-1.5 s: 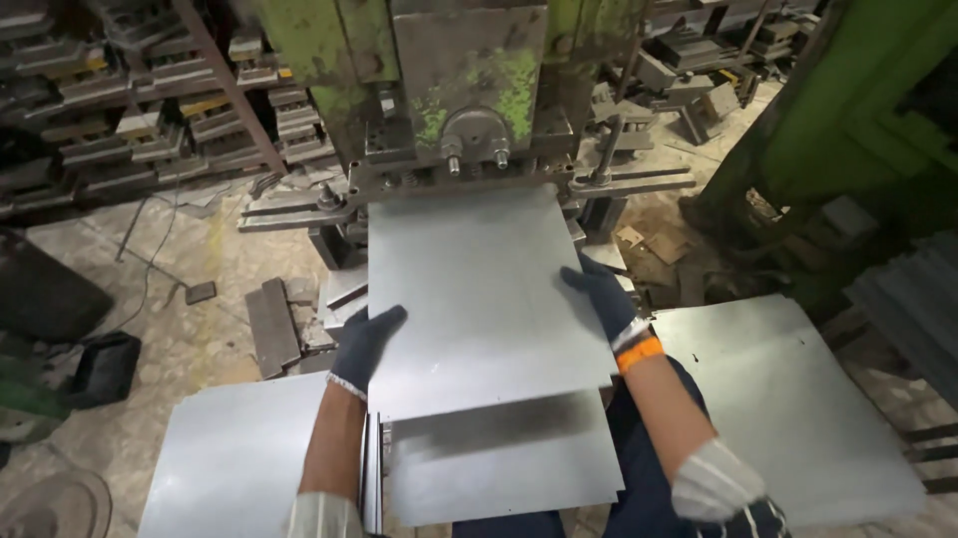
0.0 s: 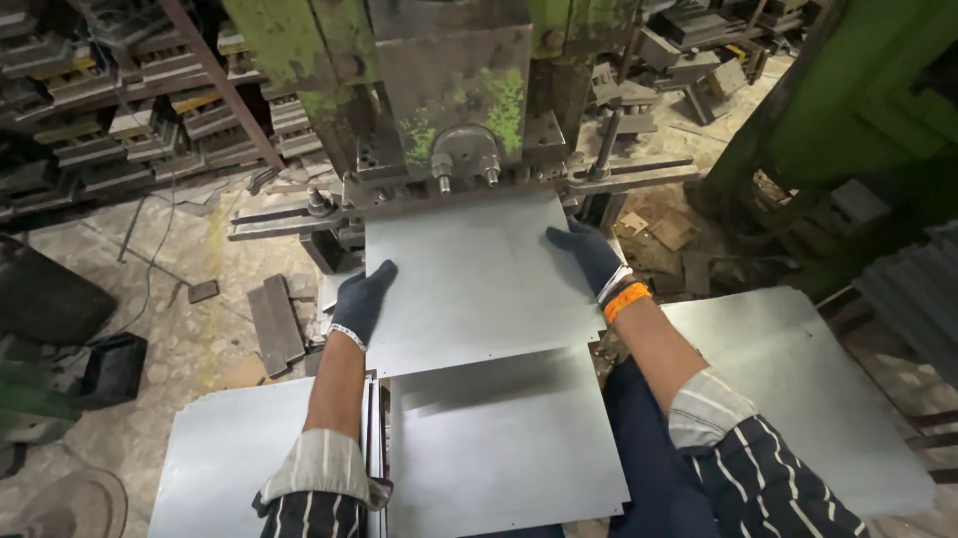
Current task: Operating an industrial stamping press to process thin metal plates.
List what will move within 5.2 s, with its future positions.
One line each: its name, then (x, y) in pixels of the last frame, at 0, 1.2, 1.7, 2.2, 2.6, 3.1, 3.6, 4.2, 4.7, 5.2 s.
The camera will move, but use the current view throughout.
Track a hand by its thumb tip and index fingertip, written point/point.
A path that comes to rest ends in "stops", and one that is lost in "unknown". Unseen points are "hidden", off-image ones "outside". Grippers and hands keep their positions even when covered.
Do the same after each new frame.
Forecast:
thin grey metal plate: (476, 278) (463, 411) stops
thin grey metal plate: (247, 463) (247, 463) (247, 463) (233, 537) (300, 459) (473, 348) (482, 285) (483, 275) (470, 280) (468, 285)
left hand: (394, 263)/(381, 275) (249, 381)/(239, 367) (186, 475)/(126, 470) (264, 485)/(226, 482) (228, 499)/(247, 498) (409, 362)/(393, 355) (408, 281)/(392, 277) (407, 264)/(394, 269) (401, 267)/(387, 272) (400, 267)/(385, 274)
right hand: (539, 233)/(548, 221) (483, 338)/(488, 319) (360, 481)/(337, 475) (344, 510)/(328, 503) (386, 398)/(380, 391) (559, 331)/(576, 284) (552, 255)/(564, 226) (549, 244)/(560, 221) (541, 244)/(550, 229) (536, 242)/(546, 226)

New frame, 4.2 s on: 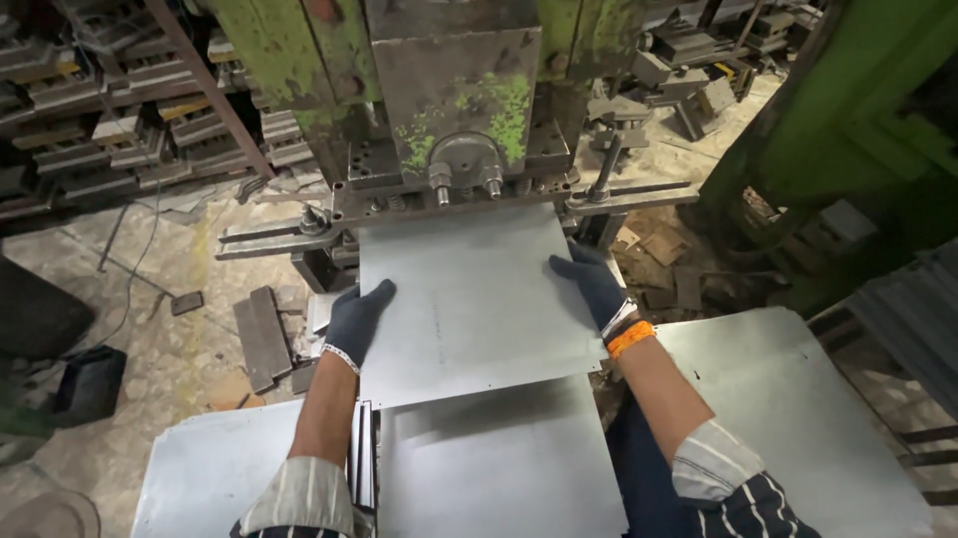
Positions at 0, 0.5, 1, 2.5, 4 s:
thin grey metal plate: (474, 296) (460, 301) (458, 306) (481, 446) (503, 476)
thin grey metal plate: (228, 475) (228, 475) (228, 475) (228, 475) outside
left hand: (396, 283)/(382, 287) (389, 286)/(375, 290) (388, 286)/(373, 292) (413, 416)/(370, 377) outside
right hand: (543, 264)/(555, 240) (535, 264)/(545, 247) (531, 262)/(540, 245) (551, 423)/(585, 382) outside

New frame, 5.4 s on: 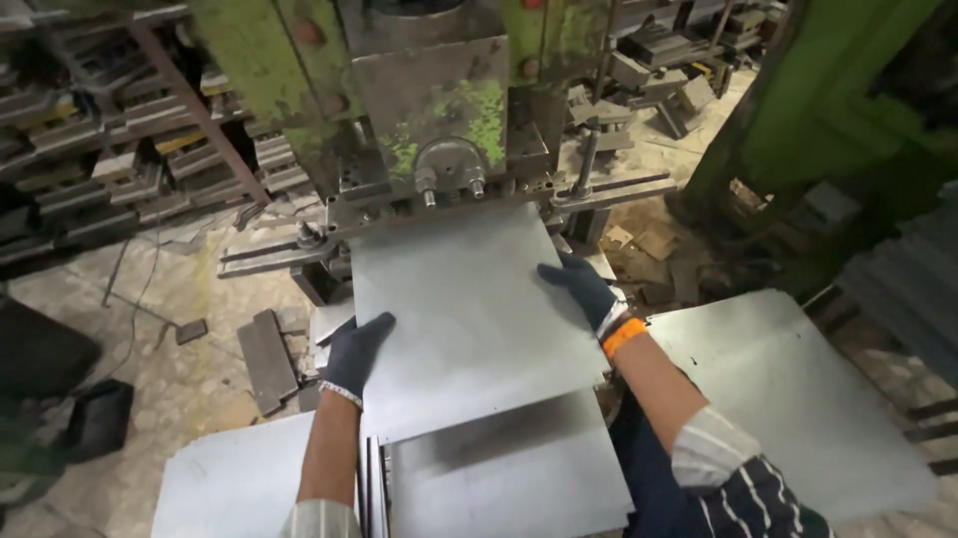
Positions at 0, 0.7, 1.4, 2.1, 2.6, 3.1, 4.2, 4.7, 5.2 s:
thin grey metal plate: (467, 317) (474, 297) (466, 302) (467, 320) (496, 435) (494, 420) (512, 472) stops
thin grey metal plate: (239, 481) (239, 481) (239, 481) (239, 481) (239, 481) (239, 481) outside (337, 464) (471, 342)
left hand: (390, 320)/(379, 315) (396, 291)/(383, 294) (394, 290)/(375, 296) (395, 307)/(379, 306) (395, 448)/(387, 431) (429, 434)/(380, 406) outside outside/(225, 521) (390, 368)/(376, 359)
right hand: (532, 274)/(541, 251) (533, 249)/(540, 236) (530, 255)/(535, 245) (531, 277)/(541, 254) (576, 399)/(588, 366) (547, 391)/(584, 365) outside/(372, 535) (426, 389)/(424, 385) (549, 314)/(563, 290)

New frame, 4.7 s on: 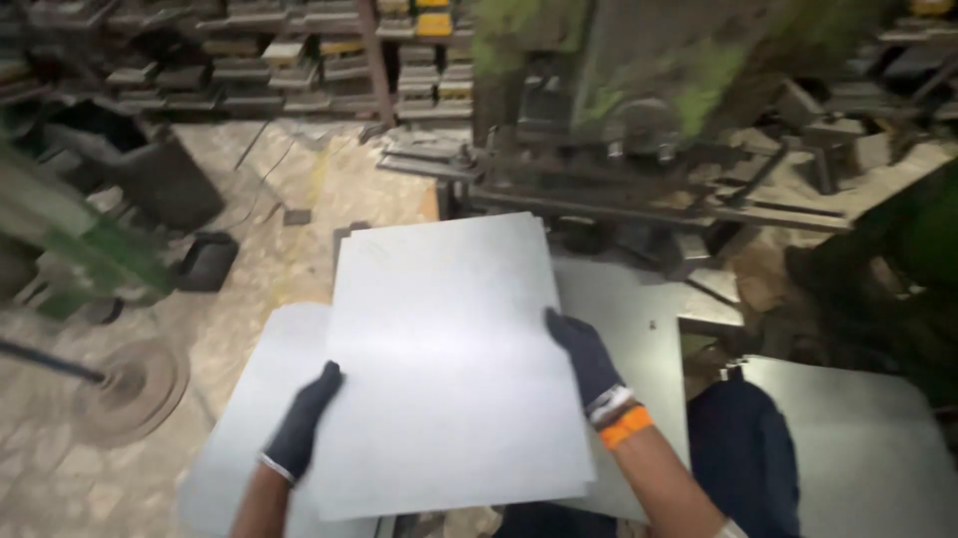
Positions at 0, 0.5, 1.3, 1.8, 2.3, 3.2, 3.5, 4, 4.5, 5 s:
thin grey metal plate: (449, 359) (592, 298) (601, 270) (600, 264) (590, 267) (586, 365) stops
thin grey metal plate: (257, 411) (257, 411) (257, 411) (257, 411) (257, 411) (257, 411) (257, 411) (257, 411) (327, 405) (440, 357)
left hand: (332, 378)/(334, 371) (516, 293)/(499, 282) (540, 242)/(515, 236) (538, 231)/(511, 229) (534, 230)/(509, 224) (469, 287)/(449, 276) (358, 297)/(345, 288) (347, 361)/(314, 345) (382, 364)/(357, 355) (356, 378)/(353, 374)
right hand: (554, 322)/(544, 320) (686, 298)/(700, 282) (689, 242)/(696, 232) (688, 238)/(697, 231) (677, 237)/(684, 227) (713, 332)/(719, 326) (515, 352)/(513, 335) (412, 380)/(432, 379) (406, 424)/(402, 421) (538, 334)/(548, 319)

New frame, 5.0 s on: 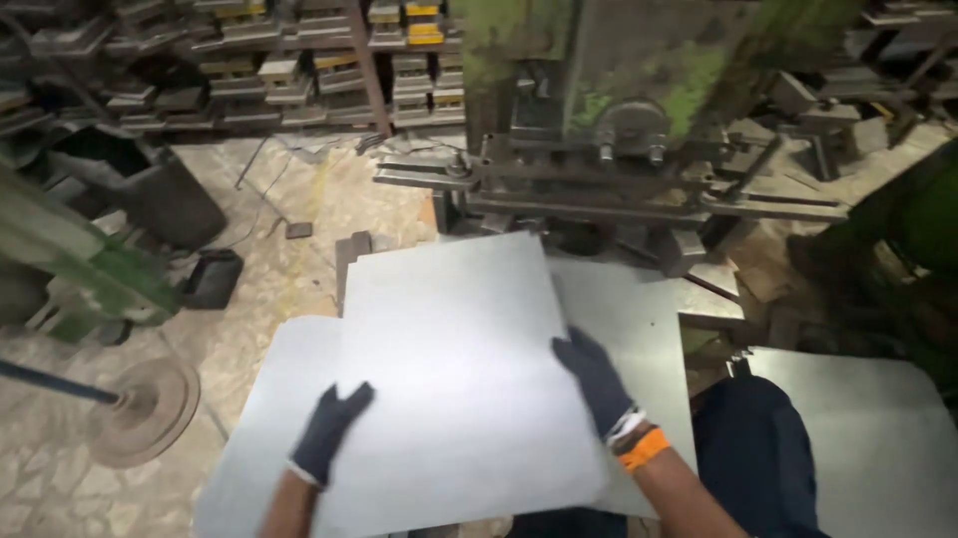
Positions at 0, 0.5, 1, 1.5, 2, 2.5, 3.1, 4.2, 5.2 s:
thin grey metal plate: (457, 381) (612, 306) (613, 290) (590, 254) (590, 248) (582, 256) (586, 259) (586, 372) (593, 360)
left hand: (368, 399)/(364, 395) (529, 299)/(507, 290) (508, 276)/(487, 272) (516, 224)/(498, 228) (524, 227)/(504, 235) (511, 228)/(492, 231) (526, 224)/(501, 223) (539, 327)/(498, 297) (273, 368)/(235, 354)
right hand: (559, 349)/(568, 331) (687, 303)/(704, 279) (690, 281)/(705, 265) (669, 232)/(682, 223) (663, 226)/(671, 217) (663, 226)/(669, 223) (663, 226)/(674, 217) (655, 357)/(690, 346) (419, 394)/(426, 383)

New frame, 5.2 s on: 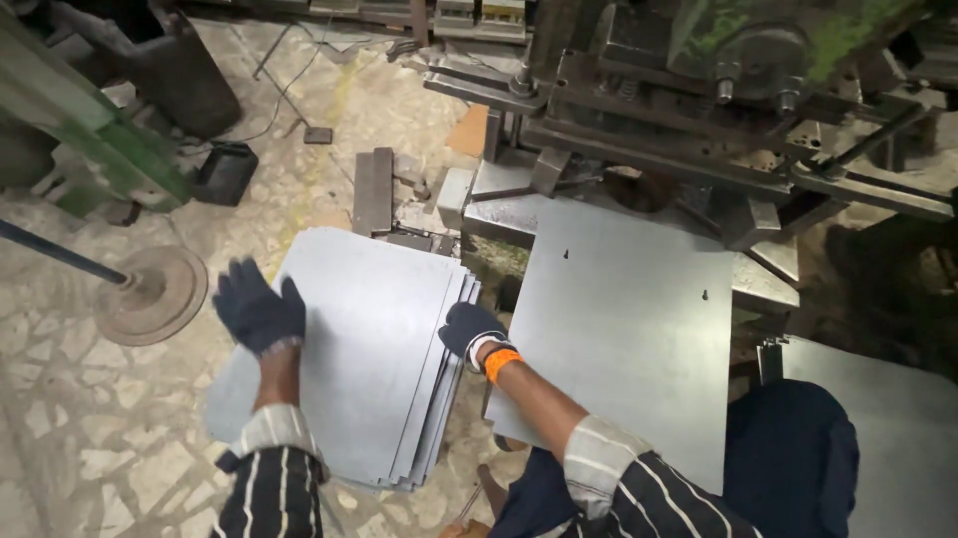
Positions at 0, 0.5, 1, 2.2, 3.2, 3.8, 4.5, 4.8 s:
thin grey metal plate: (341, 356) (358, 364) (508, 328) (681, 222) (674, 223) (672, 217) (674, 235) (648, 359)
left hand: (288, 280)/(247, 258) (364, 345)/(323, 331) (405, 340)/(403, 333) (602, 181)/(577, 174) (604, 174)/(575, 172) (604, 170)/(579, 169) (604, 178)/(576, 167) (569, 296)/(543, 279)
right hand: (440, 332)/(447, 321) (427, 377)/(430, 365) (625, 296)/(632, 288) (776, 207)/(780, 199) (767, 202)/(773, 198) (763, 200)/(769, 197) (768, 211)/(778, 201) (741, 340)/(767, 309)

